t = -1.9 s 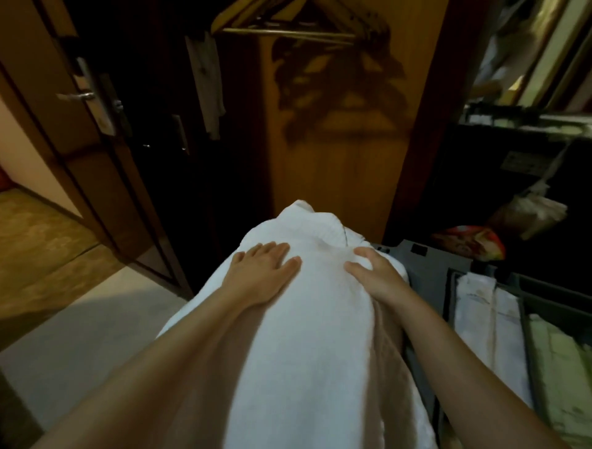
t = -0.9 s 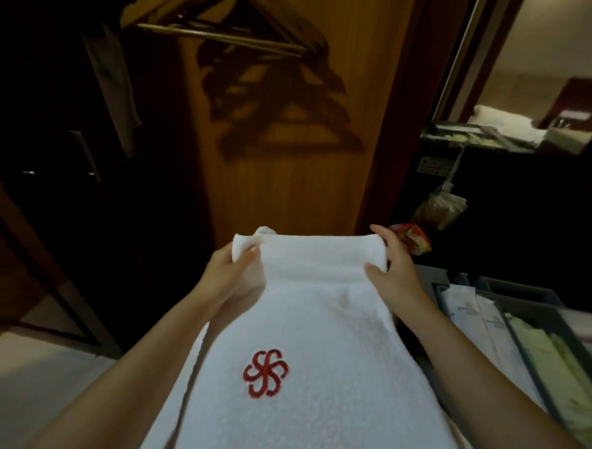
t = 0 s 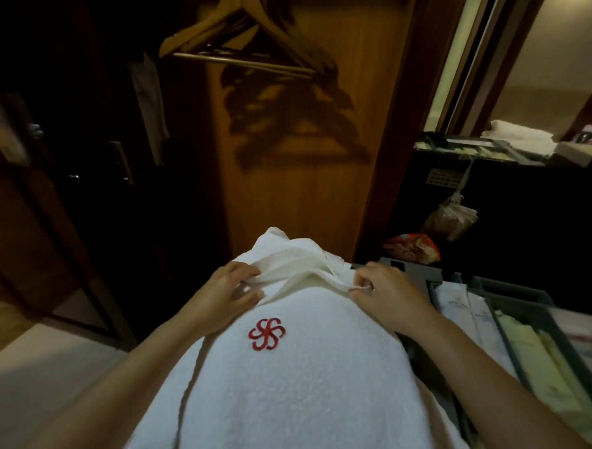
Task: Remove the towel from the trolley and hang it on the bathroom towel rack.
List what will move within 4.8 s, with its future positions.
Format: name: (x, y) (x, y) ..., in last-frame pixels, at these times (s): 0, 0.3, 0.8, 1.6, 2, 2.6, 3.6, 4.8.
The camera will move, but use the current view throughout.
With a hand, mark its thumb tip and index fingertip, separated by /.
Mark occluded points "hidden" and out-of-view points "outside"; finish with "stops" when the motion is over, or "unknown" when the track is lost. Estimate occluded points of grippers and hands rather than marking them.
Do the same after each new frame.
white towel with red flower logo: (305, 375) (307, 381) (301, 377) (338, 440) hidden hidden hidden hidden
left hand: (262, 289)/(262, 271) (266, 294)/(261, 277) (253, 298)/(250, 286) (200, 297)/(191, 290) unknown
right hand: (348, 287)/(358, 296) (336, 277)/(342, 273) (316, 267)/(328, 285) (376, 271)/(366, 272) (488, 232)/(455, 289) unknown

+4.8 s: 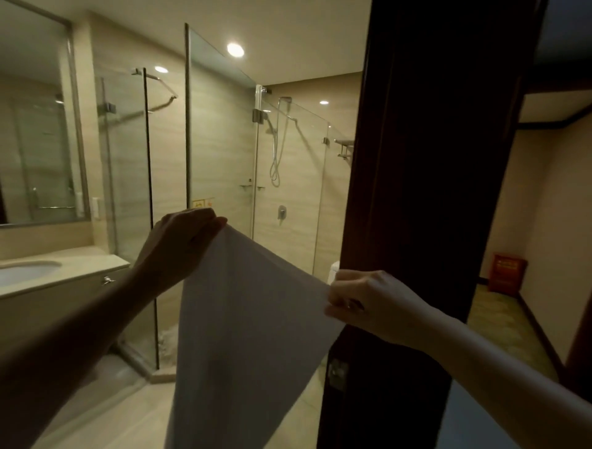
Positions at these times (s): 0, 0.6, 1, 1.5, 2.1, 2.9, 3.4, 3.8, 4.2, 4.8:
white towel with red flower logo: (242, 343) (174, 278) (172, 266) (198, 243) (237, 227) (307, 223) (325, 209) (331, 194) (337, 184) (352, 176)
left hand: (221, 218)/(216, 234) (162, 192)/(158, 202) (158, 187)/(156, 196) (192, 179)/(188, 188) (235, 182)/(229, 189) (296, 192)/(292, 194) (314, 184)/(312, 180) (323, 171)/(321, 170) (328, 158)/(328, 158) (343, 153)/(343, 152)
right hand: (324, 309)/(329, 310) (235, 257)/(238, 259) (214, 248)/(215, 248) (220, 229)/(223, 235) (260, 221)/(261, 223) (330, 196)/(329, 192) (344, 186)/(344, 186) (350, 172)/(351, 173) (355, 160)/(354, 160) (368, 153)/(368, 154)

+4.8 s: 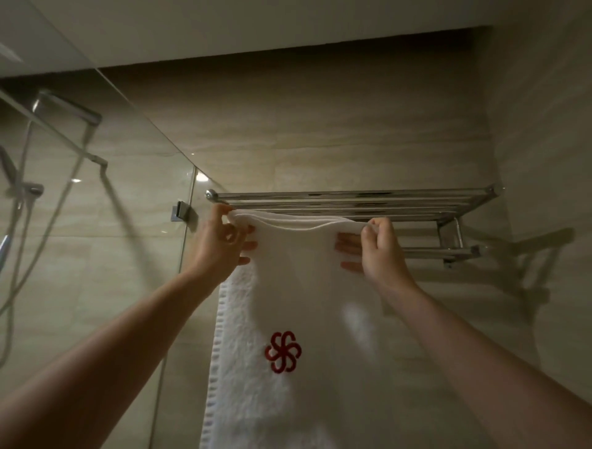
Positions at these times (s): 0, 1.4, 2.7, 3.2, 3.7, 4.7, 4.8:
white towel with red flower logo: (301, 343) (291, 308) (280, 311) (276, 302) (277, 310) (263, 299) (263, 299)
left hand: (246, 222)/(241, 214) (267, 229)/(259, 234) (231, 241)/(226, 233) (238, 236)/(238, 240) (258, 253)/(254, 243) (340, 325)/(339, 322) (360, 356)/(357, 352)
right hand: (363, 224)/(361, 227) (293, 230)/(305, 231) (319, 240)/(317, 229) (324, 237)/(326, 244) (303, 249)/(309, 242) (360, 309)/(367, 313) (380, 335)/(386, 338)

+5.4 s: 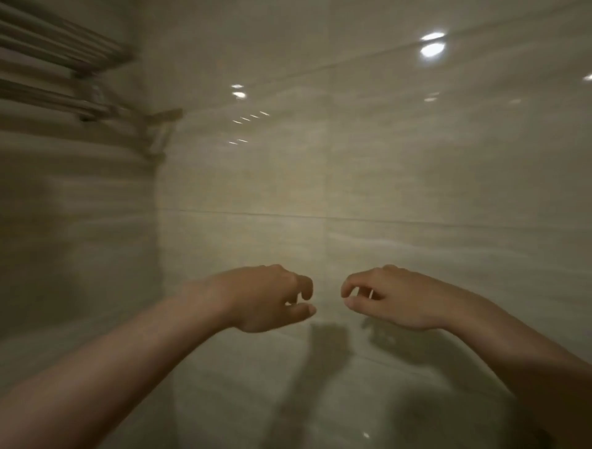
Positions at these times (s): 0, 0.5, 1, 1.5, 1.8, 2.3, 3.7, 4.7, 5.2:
left hand: (322, 304)/(316, 294) outside unknown
right hand: (339, 299)/(336, 300) outside unknown

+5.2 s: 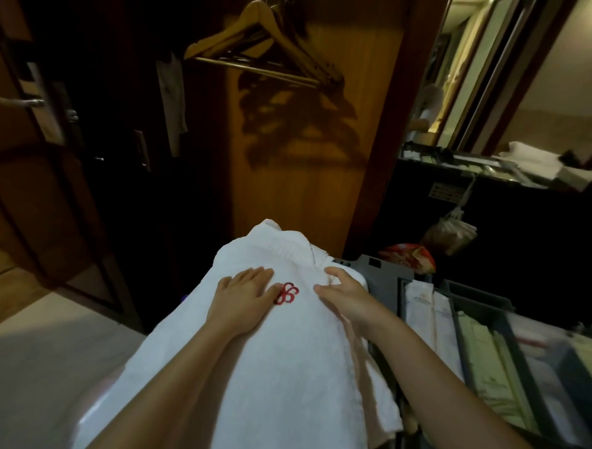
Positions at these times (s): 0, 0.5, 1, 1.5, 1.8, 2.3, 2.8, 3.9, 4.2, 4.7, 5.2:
white towel with red flower logo: (291, 361) (286, 332) (284, 322) (283, 312) (282, 310) (263, 281) (266, 268) hidden hidden hidden hidden
left hand: (276, 281)/(271, 265) (273, 263)/(264, 259) (261, 257)/(236, 250) (259, 256)/(225, 247) (253, 255)/(218, 250) (237, 204)/(242, 215) (209, 146)/(214, 149) unknown
right hand: (313, 281)/(321, 266) (305, 263)/(315, 245) (319, 252)/(326, 223) (312, 258)/(302, 227) (316, 235)/(313, 230) (327, 207)/(310, 184) (345, 173)/(350, 141) unknown

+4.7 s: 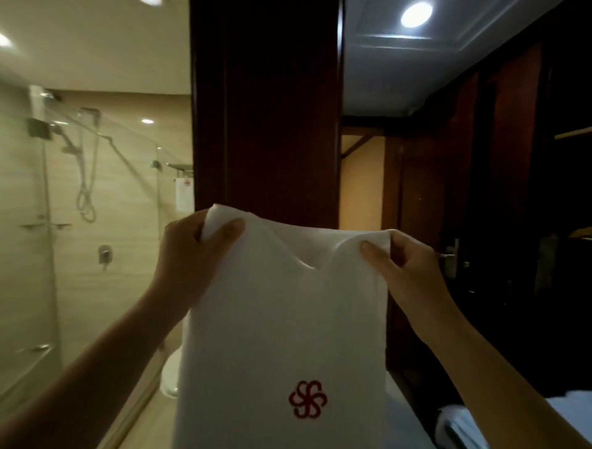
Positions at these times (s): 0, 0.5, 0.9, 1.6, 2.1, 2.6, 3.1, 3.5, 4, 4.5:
white towel with red flower logo: (287, 347) (138, 376) (31, 398) (22, 344) (104, 293) (153, 256) (176, 237) (187, 226) (213, 207) (227, 196)
left hand: (239, 217)/(237, 232) (99, 255)/(99, 259) outside outside (76, 253)/(79, 255) (137, 229)/(137, 226) (164, 216)/(165, 213) (178, 206)/(178, 203) (205, 190)/(204, 185) (218, 177)/(217, 171)
right hand: (360, 245)/(358, 246) (191, 269)/(197, 280) (116, 299)/(117, 307) (97, 280)/(94, 284) (148, 252)/(145, 252) (176, 234)/(180, 226) (194, 225)/(195, 215) (203, 215)/(203, 205) (222, 200)/(224, 189) (232, 183)/(232, 173)

